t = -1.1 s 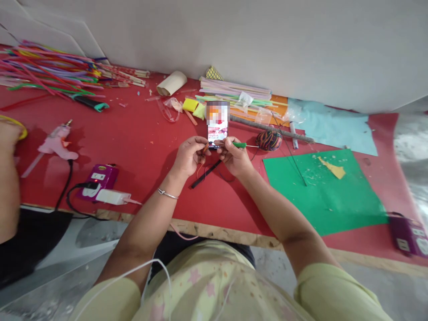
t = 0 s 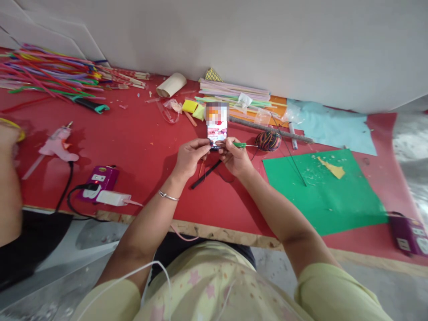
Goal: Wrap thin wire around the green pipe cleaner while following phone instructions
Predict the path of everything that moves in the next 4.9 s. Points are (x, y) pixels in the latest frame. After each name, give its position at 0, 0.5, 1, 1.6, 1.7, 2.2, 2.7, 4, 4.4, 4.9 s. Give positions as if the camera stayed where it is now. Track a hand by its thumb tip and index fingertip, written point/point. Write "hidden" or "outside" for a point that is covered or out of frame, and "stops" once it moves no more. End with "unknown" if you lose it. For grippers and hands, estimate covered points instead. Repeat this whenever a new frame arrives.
green-handled crochet hook: (237, 144) (237, 145) (235, 146) (234, 146) (234, 146) (231, 149) (228, 151) (218, 158) (228, 156) (232, 156)
left hand: (210, 146)/(210, 142) (210, 144)/(209, 144) (212, 146)/(211, 135) (211, 148)/(210, 138) (211, 148)/(209, 137) (211, 147)/(208, 134) (208, 143)/(203, 132) (207, 142)/(201, 131) (206, 149)/(207, 137) (202, 150)/(207, 140)
right hand: (226, 140)/(227, 143) (226, 141)/(226, 144) (224, 146)/(224, 147) (224, 145)/(223, 147) (224, 146)/(223, 147) (224, 138)/(221, 139) (216, 146)/(213, 142) (206, 153)/(204, 146) (214, 153)/(209, 148) (216, 154)/(212, 151)

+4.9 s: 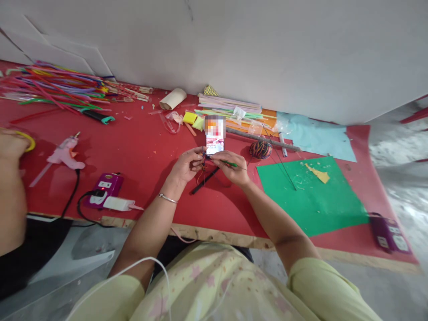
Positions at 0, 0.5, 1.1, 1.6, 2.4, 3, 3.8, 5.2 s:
green-handled crochet hook: (229, 164) (231, 164) (231, 163) (229, 161) (224, 157) (225, 160) (226, 162) (227, 159)
left hand: (202, 159)/(207, 150) (202, 161)/(208, 152) (203, 161)/(208, 153) (206, 161)/(209, 152) (209, 153)/(209, 152) (210, 155)/(210, 154) (213, 156)/(213, 156) (211, 157)/(209, 146)
right hand: (215, 163)/(212, 160) (217, 164)/(213, 160) (217, 164)/(214, 161) (215, 162)/(214, 158) (214, 155)/(215, 140) (213, 153)/(220, 136) (210, 154)/(216, 137) (220, 155)/(215, 152)

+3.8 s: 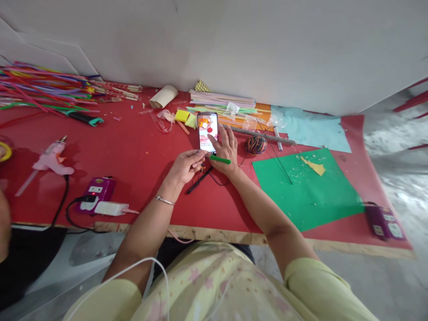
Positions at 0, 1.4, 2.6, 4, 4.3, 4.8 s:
left hand: (205, 154)/(206, 154) (204, 155)/(202, 144) (202, 150)/(196, 135) (194, 157)/(199, 145) (193, 161)/(200, 149) (191, 159)/(200, 151)
right hand: (204, 152)/(209, 135) (213, 152)/(208, 149) (209, 151)/(206, 149) (212, 156)/(209, 153) (214, 157)/(209, 156) (210, 165)/(206, 161)

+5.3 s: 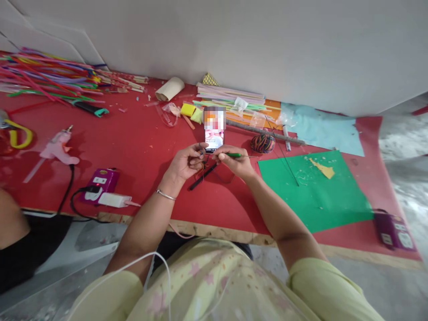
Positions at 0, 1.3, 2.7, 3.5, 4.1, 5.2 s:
green-handled crochet hook: (231, 155) (234, 153) (223, 152) (225, 162) (229, 157) (225, 162)
left hand: (198, 156)/(206, 147) (198, 158)/(207, 151) (206, 150)/(206, 143) (211, 152)/(212, 145) (210, 154)/(210, 144) (208, 152)/(205, 136)
right hand: (218, 157)/(214, 156) (222, 155)/(217, 155) (213, 150)/(206, 139) (217, 157)/(211, 149) stops

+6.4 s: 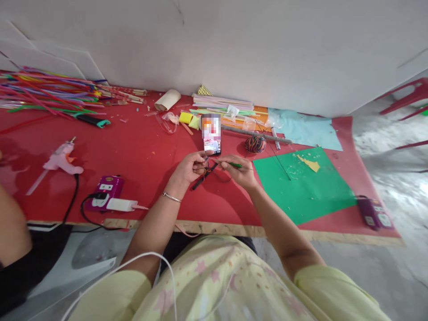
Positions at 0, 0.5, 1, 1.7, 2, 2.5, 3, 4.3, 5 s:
green-handled crochet hook: (233, 165) (239, 161) (230, 163) (227, 165) (229, 163) (232, 155) (226, 152) (229, 158) (229, 157)
thin multicolored yarn strand: (207, 162) (209, 165) (212, 159) (211, 158) (212, 160) (214, 160) (208, 157) (215, 159) (216, 159)
right hand: (222, 165)/(218, 161) (228, 161)/(223, 161) (222, 157)/(219, 155) (220, 159)/(219, 156) (222, 158)/(219, 156) (227, 152)/(222, 155) (217, 153)/(215, 153) (222, 153)/(217, 155) (225, 151)/(220, 154)

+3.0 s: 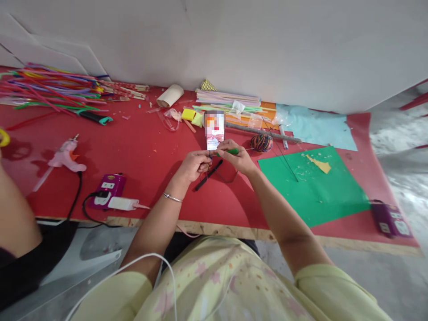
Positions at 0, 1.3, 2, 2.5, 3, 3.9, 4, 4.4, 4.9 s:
green-handled crochet hook: (230, 152) (233, 158) (233, 156) (234, 156) (239, 154) stops
thin multicolored yarn strand: (211, 157) (217, 159) (219, 159) (219, 158) (219, 158) (219, 161) (219, 161) (218, 163) (218, 164)
left hand: (212, 162)/(217, 154) (219, 162)/(224, 154) (220, 162)/(221, 159) (218, 161)/(218, 158) (218, 159)/(217, 159) (217, 163)/(216, 162) stops
right hand: (220, 152)/(218, 152) (225, 153)/(220, 154) (229, 151)/(223, 153) (230, 149)/(226, 152) (232, 149)/(228, 152) (232, 148)/(228, 154) stops

